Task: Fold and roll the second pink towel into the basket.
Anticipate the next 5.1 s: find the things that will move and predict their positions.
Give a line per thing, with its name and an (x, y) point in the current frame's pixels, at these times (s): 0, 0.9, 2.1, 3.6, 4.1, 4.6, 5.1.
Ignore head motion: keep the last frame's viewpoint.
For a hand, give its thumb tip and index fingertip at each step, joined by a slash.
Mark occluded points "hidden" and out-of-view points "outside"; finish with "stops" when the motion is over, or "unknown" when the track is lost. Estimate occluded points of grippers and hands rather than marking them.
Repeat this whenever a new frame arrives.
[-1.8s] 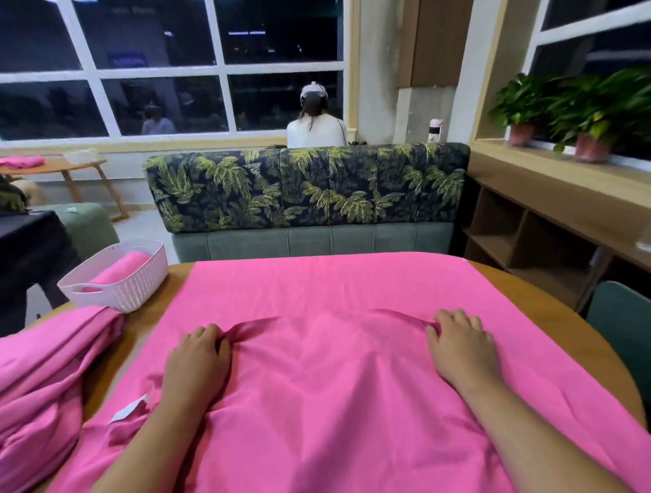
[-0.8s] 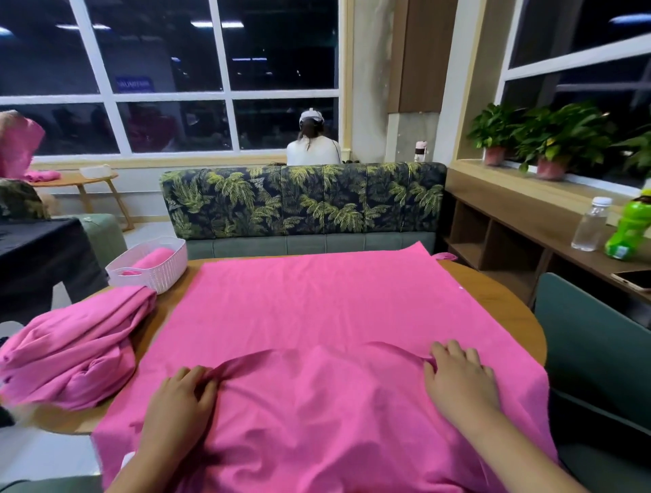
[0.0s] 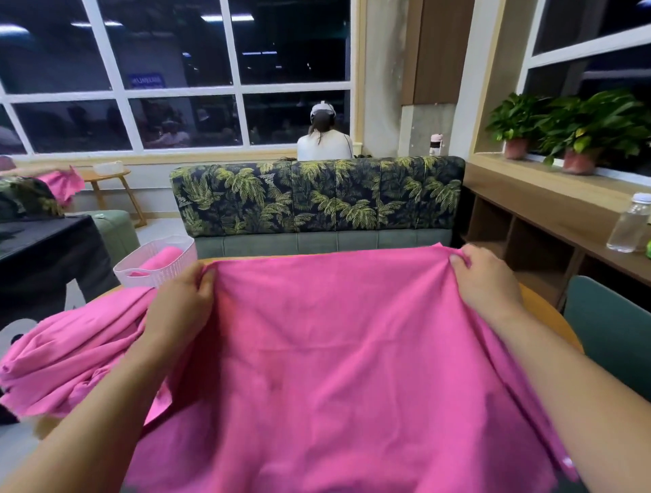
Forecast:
pink towel: (331, 371) (324, 315) (337, 329) (337, 322) (334, 321) (337, 321) (331, 314)
left hand: (213, 272)/(207, 286) (256, 276)/(254, 276) (272, 284)/(270, 283) (230, 270)/(225, 273) (229, 269)/(224, 274) (226, 267)/(222, 272) (217, 247)/(216, 252)
right hand: (456, 255)/(462, 271) (364, 261)/(366, 259) (380, 272)/(385, 265) (351, 276)/(359, 281) (358, 266)/(363, 269) (362, 266)/(366, 269) (371, 257)/(375, 258)

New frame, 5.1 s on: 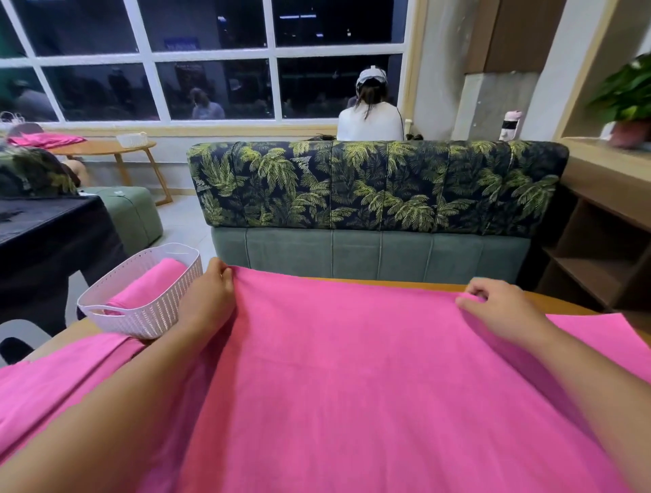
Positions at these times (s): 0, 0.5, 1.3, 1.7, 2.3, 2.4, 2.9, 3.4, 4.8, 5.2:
pink towel: (397, 401) (394, 394) (399, 403) (402, 419) (410, 443) (410, 443) (400, 441) (404, 437) (397, 420) (390, 414)
left hand: (229, 272)/(226, 279) (237, 292)/(230, 301) (238, 288)/(232, 295) (241, 345)/(239, 327) (174, 413)/(155, 431) (180, 415)/(164, 440) (168, 393)/(155, 400) (391, 468)/(401, 421) (266, 375)/(263, 346) (269, 322)/(272, 302)
right hand: (460, 305)/(470, 311) (447, 308)/(453, 313) (451, 305)/(454, 303) (387, 343)/(392, 317) (388, 344)/(393, 317) (388, 344)/(392, 317) (390, 344)/(397, 313) (400, 340)/(399, 311) (395, 348)/(399, 313) (393, 347)/(397, 313)

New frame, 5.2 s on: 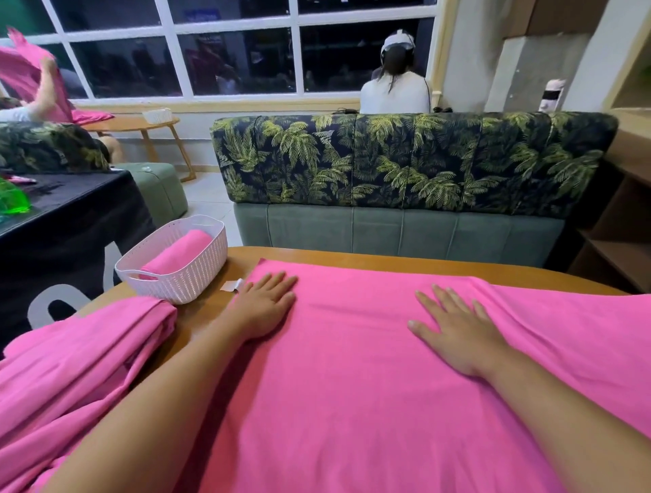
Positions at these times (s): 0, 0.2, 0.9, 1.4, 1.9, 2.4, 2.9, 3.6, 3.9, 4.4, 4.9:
pink towel: (407, 384) (403, 382) (406, 387) (405, 374) (407, 382) (437, 398) (449, 363) (454, 352) (455, 359) (455, 358) (462, 360)
left hand: (290, 292)/(293, 274) (279, 285)/(277, 268) (265, 304)/(261, 298) (308, 279)/(295, 261) (322, 283)/(314, 267) (476, 343)/(458, 338) (484, 269)/(475, 271) (470, 276)/(466, 280) (470, 276)/(467, 278) (471, 275)/(466, 275) (535, 319)/(530, 310)
right hand: (413, 320)/(418, 288) (413, 319)/(418, 288) (413, 320)/(419, 288) (408, 316)/(415, 285) (417, 315)/(419, 288) (602, 346)/(587, 325) outside/(648, 330) (649, 298)/(645, 287) outside (646, 293)/(639, 280) outside

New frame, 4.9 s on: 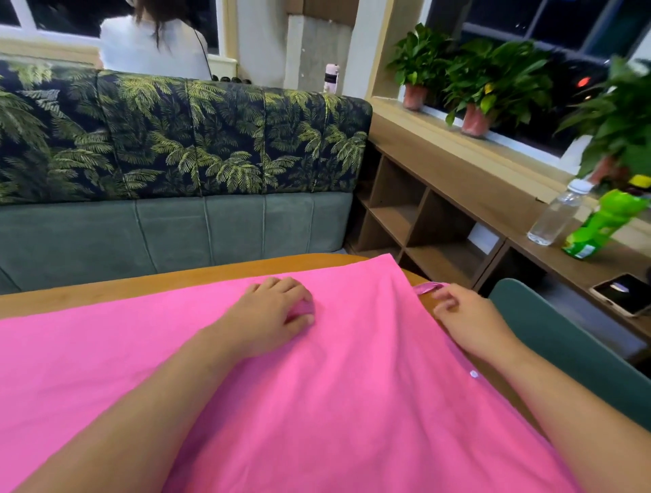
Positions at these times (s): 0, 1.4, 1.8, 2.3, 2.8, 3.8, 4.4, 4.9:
pink towel: (249, 388) (242, 382) (240, 385) (250, 405) (232, 437) outside outside outside
left hand: (311, 318)/(310, 306) (311, 320)/(305, 282) (316, 327)/(305, 281) (318, 328)/(308, 283) (394, 404)/(388, 374) (491, 456)/(486, 427) (488, 456)/(488, 430) (485, 453)/(487, 428)
right hand: (437, 306)/(429, 298) (372, 304)/(376, 277) (371, 284)/(375, 267) (407, 390)/(414, 340) (500, 455)/(494, 403) outside outside outside

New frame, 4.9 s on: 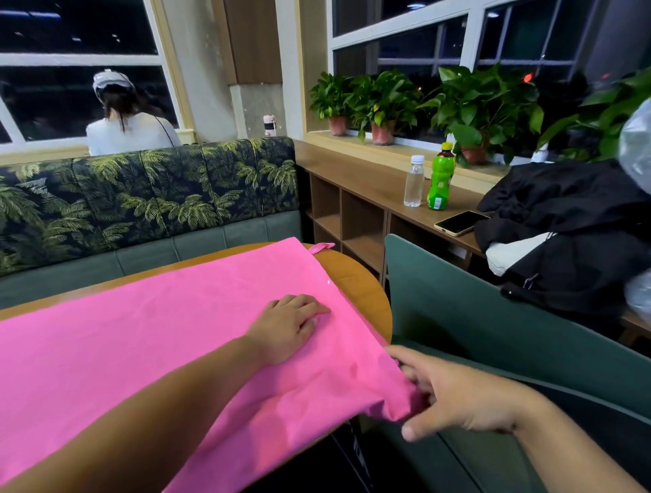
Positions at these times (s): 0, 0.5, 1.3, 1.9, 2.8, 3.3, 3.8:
pink towel: (178, 351) (176, 359) (118, 404) (70, 426) (50, 428) (52, 443) (50, 447)
left hand: (316, 317)/(327, 309) (315, 318)/(326, 309) (76, 408)/(85, 405) outside outside outside outside
right hand: (403, 435)/(371, 356) (419, 358)/(397, 338) (136, 358)/(131, 348) outside outside outside outside

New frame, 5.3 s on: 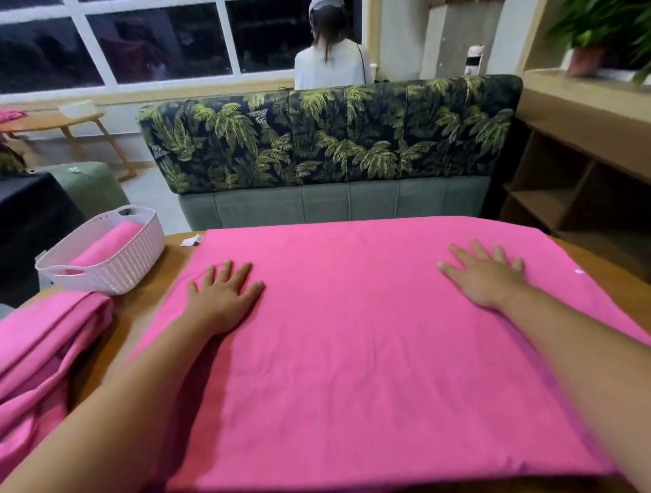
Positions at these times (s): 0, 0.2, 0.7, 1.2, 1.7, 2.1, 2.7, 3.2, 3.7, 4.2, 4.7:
pink towel: (366, 320) (361, 322) (384, 366) (380, 362) (388, 378) (379, 363) (377, 365) (374, 371) (376, 370) (371, 352) (371, 352)
left hand: (260, 282)/(248, 262) (255, 289)/(254, 273) (395, 450)/(383, 429) (376, 429)/(376, 424) outside outside/(469, 463) (540, 491)/(526, 483) outside outside (342, 446)/(332, 395) outside/(236, 474)
right hand: (440, 261)/(451, 242) (439, 277)/(437, 259) (461, 406)/(436, 391) (459, 479)/(449, 466) outside (623, 476)/(593, 450) outside outside outside (494, 467)/(478, 413) outside

